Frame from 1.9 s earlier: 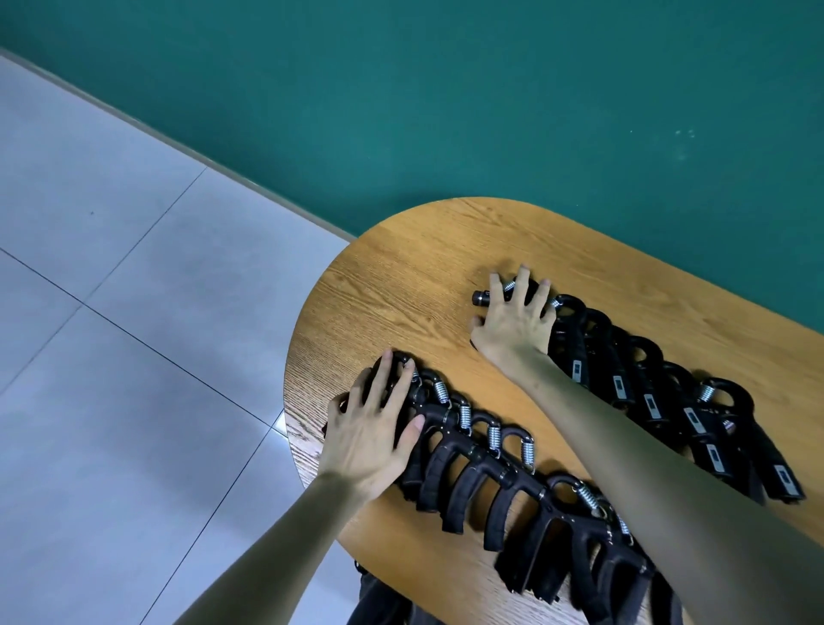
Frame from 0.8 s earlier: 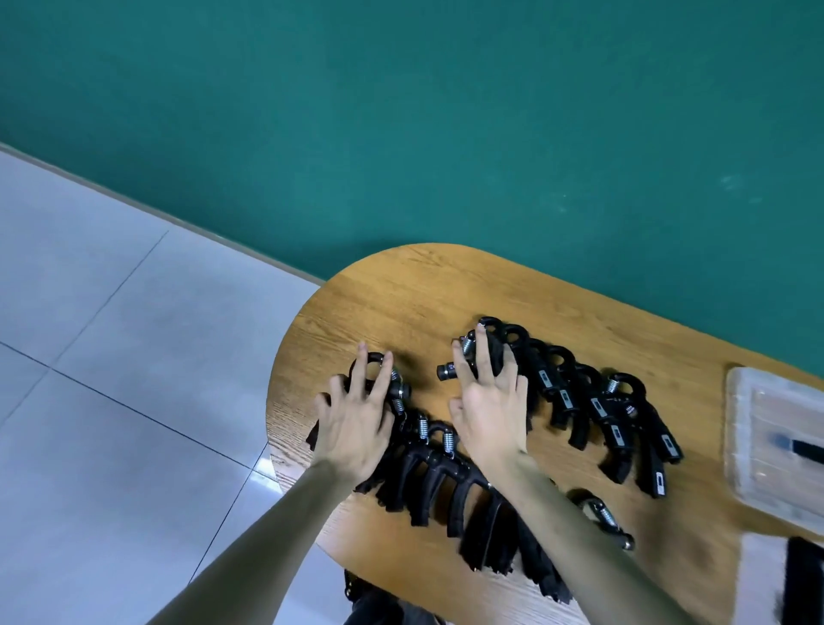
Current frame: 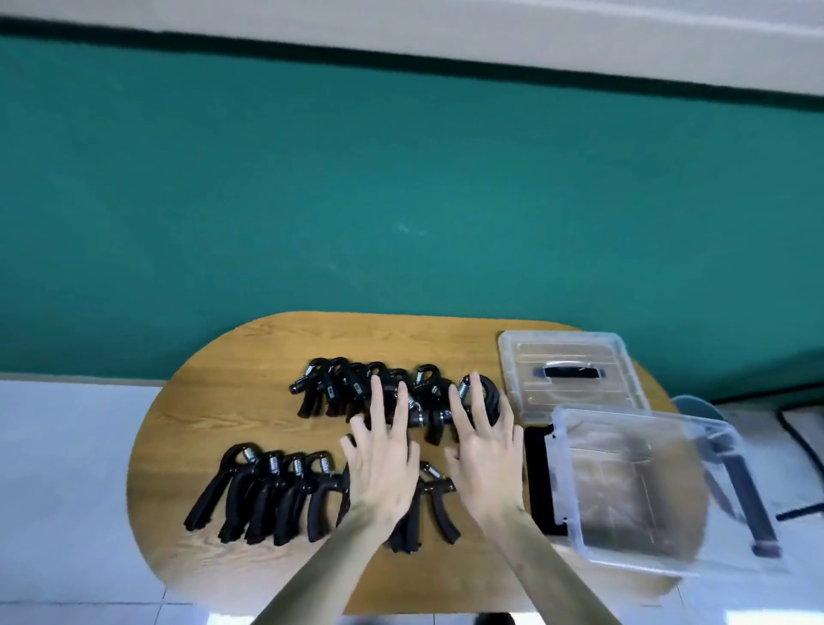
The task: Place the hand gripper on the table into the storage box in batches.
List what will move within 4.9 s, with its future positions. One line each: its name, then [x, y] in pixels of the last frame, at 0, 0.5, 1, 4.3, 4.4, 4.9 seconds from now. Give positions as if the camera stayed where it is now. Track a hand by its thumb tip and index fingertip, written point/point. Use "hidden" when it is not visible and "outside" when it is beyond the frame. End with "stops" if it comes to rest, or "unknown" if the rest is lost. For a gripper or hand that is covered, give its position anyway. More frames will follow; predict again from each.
black hand gripper: [384, 438] [597, 455] [633, 477] hidden hidden hidden
black hand gripper: [483, 432] [685, 459] [708, 486] [636, 490] stops
left hand: [408, 435]/[396, 381] [609, 454]/[603, 397] [647, 478]/[637, 426] [308, 424]/[294, 387] [288, 426]/[270, 390] [256, 452]/[240, 429]
right hand: [458, 459]/[458, 395] [654, 490]/[659, 422] [684, 504]/[681, 456] [334, 416]/[336, 370] [319, 416]/[320, 372] [296, 401]/[298, 368]

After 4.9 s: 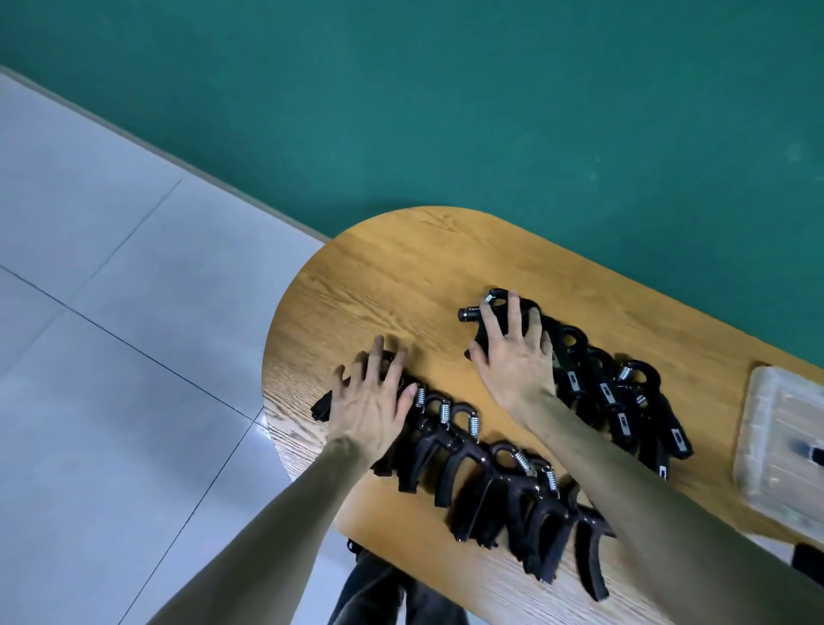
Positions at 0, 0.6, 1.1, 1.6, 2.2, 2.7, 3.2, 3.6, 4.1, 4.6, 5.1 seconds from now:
black hand gripper: [363, 397] [362, 400] [362, 388] [480, 414] outside outside outside outside outside outside outside
black hand gripper: [507, 332] [500, 332] [515, 358] [630, 445] outside outside outside outside outside outside outside
left hand: [412, 382]/[397, 343] [385, 394]/[389, 350] [389, 382]/[383, 329] [519, 409]/[520, 340] outside outside outside outside outside/[803, 592] outside outside
right hand: [474, 341]/[488, 299] [464, 340]/[479, 292] [482, 372]/[494, 315] [583, 466]/[615, 387] outside outside outside outside outside outside outside

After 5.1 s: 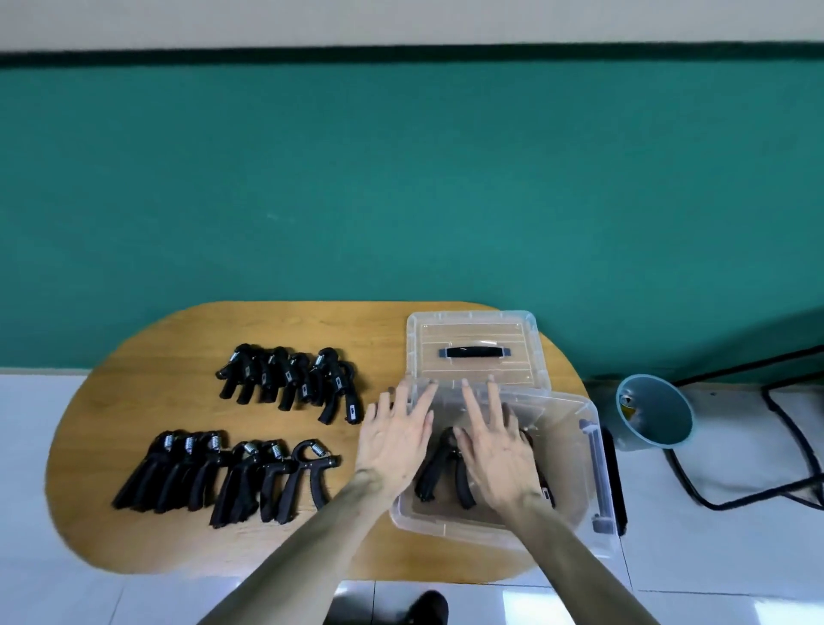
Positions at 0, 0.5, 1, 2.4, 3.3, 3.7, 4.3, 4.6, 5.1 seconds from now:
black hand gripper: [152, 468] [152, 468] [152, 468] [141, 471] [210, 417] [319, 413] [452, 438] [451, 457] [449, 462]
black hand gripper: [241, 370] [241, 370] [241, 370] [237, 380] [296, 390] [409, 398] [541, 436] [542, 459] [527, 468]
left hand: [428, 409]/[429, 375] [283, 399]/[279, 362] [154, 416]/[151, 383] [153, 465]/[137, 430] [224, 410]/[208, 371] [337, 406]/[320, 363] [470, 439]/[464, 393] [466, 452]/[459, 408] [463, 462]/[458, 418]
right hand: [457, 432]/[468, 383] [311, 413]/[315, 361] [184, 401]/[193, 354] [218, 396]/[212, 358] [282, 412]/[280, 366] [389, 424]/[390, 371] [515, 451]/[528, 398] [521, 462]/[526, 414] [515, 477]/[514, 433]

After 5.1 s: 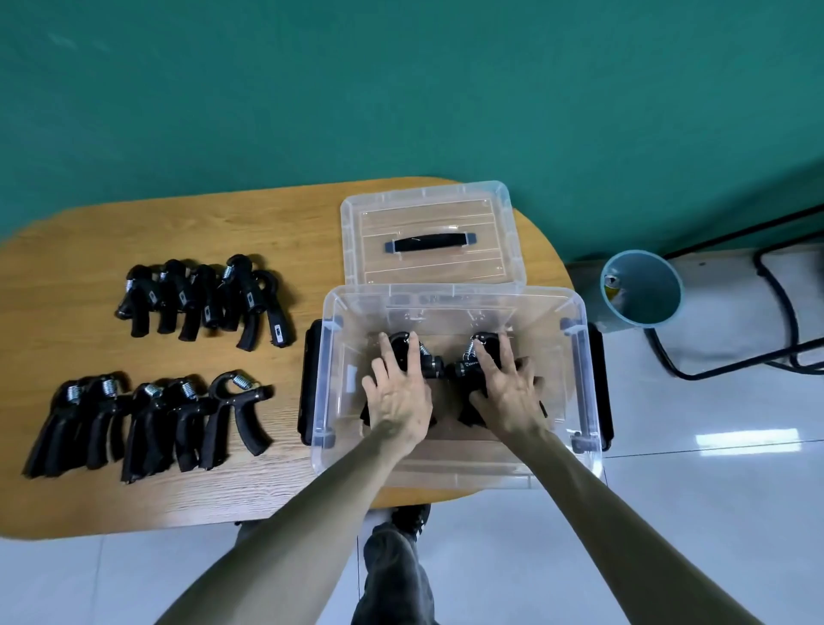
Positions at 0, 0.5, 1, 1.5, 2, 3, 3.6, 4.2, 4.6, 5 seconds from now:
black hand gripper: [59, 427] [59, 427] [59, 427] [59, 427] [59, 427] [59, 427] [47, 431] [41, 380] [150, 360] [320, 357]
black hand gripper: [140, 298] [140, 298] [140, 298] [140, 298] [140, 298] [140, 298] [122, 318] [125, 329] [244, 322] [444, 340]
left hand: [418, 381]/[409, 331] [402, 390]/[409, 332] [414, 370]/[412, 320] [251, 337]/[239, 282] [42, 379]/[20, 335] [66, 421]/[35, 389] [54, 423]/[34, 385] [52, 363]/[23, 322] [167, 346]/[134, 299] [343, 349]/[318, 295]
right hand: [480, 394]/[479, 341] [486, 394]/[473, 337] [448, 361]/[456, 324] [275, 338]/[268, 270] [75, 364]/[61, 305] [116, 324]/[101, 283] [120, 333]/[92, 295] [132, 360]/[96, 297] [242, 353]/[211, 278] [420, 367]/[415, 286]

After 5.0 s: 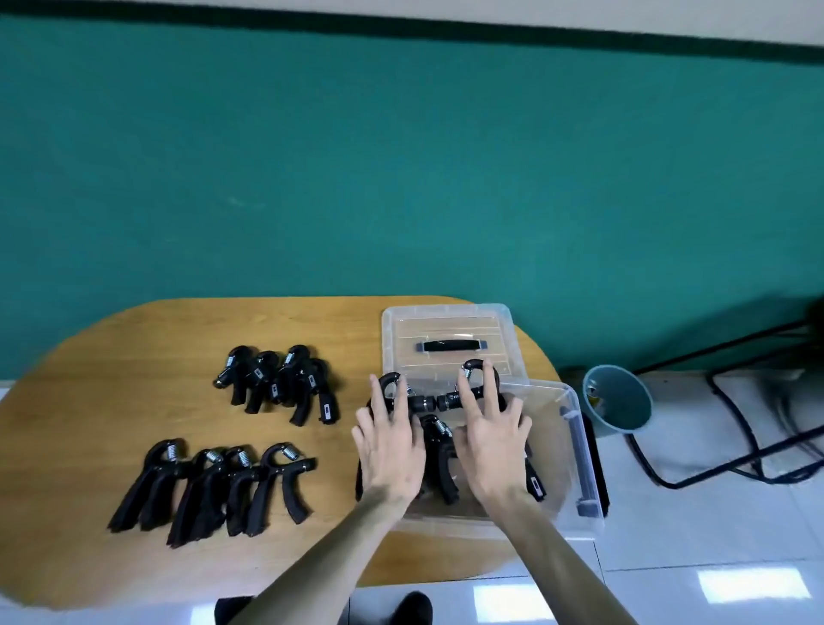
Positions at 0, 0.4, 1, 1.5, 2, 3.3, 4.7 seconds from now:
black hand gripper: [391, 423] [442, 443] [433, 456] [435, 454] [423, 443] hidden hidden
black hand gripper: [487, 412] [541, 447] [512, 457] [511, 456] [501, 446] stops
black hand gripper: [152, 483] [152, 483] [152, 483] [152, 483] [152, 483] [152, 483] [127, 462]
left hand: [410, 417]/[395, 375] [457, 437]/[451, 398] [443, 458]/[438, 412] [447, 452]/[437, 411] [438, 420]/[429, 391] [139, 444]/[119, 412] [146, 459]/[127, 414]
right hand: [467, 433]/[468, 372] [523, 464]/[525, 408] [512, 472]/[498, 420] [490, 453]/[495, 416] [462, 431]/[467, 389] [183, 394]/[187, 356] [224, 408]/[217, 365]

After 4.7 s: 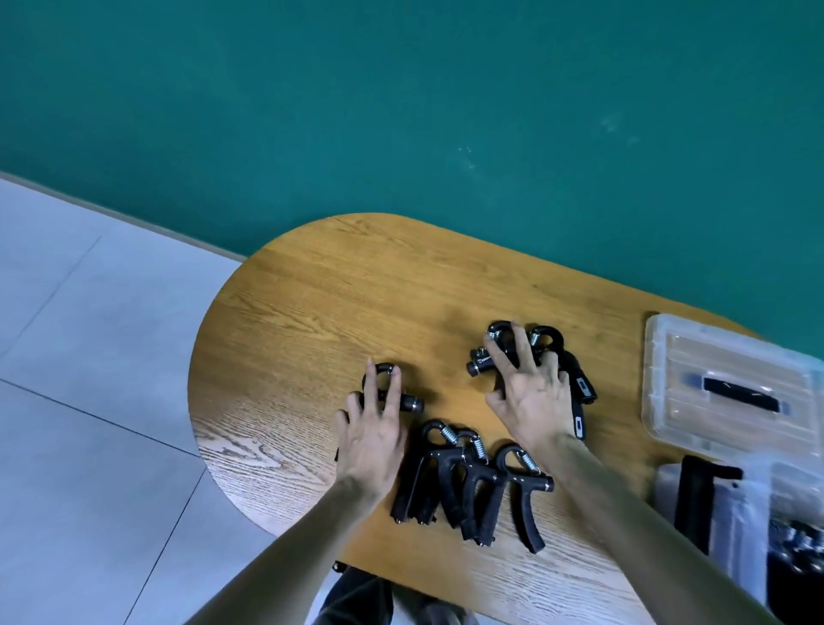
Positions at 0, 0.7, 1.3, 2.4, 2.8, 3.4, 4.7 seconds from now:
black hand gripper: [377, 417] [637, 451] outside [756, 555] [779, 564] [779, 564] hidden
black hand gripper: [515, 376] [798, 487] outside outside outside outside hidden
left hand: [399, 422]/[394, 365] [667, 457]/[668, 386] outside [748, 568]/[782, 505] outside [618, 466]/[592, 417] unknown
right hand: [497, 396]/[497, 338] [754, 498]/[781, 422] outside outside outside [699, 485]/[704, 427] unknown

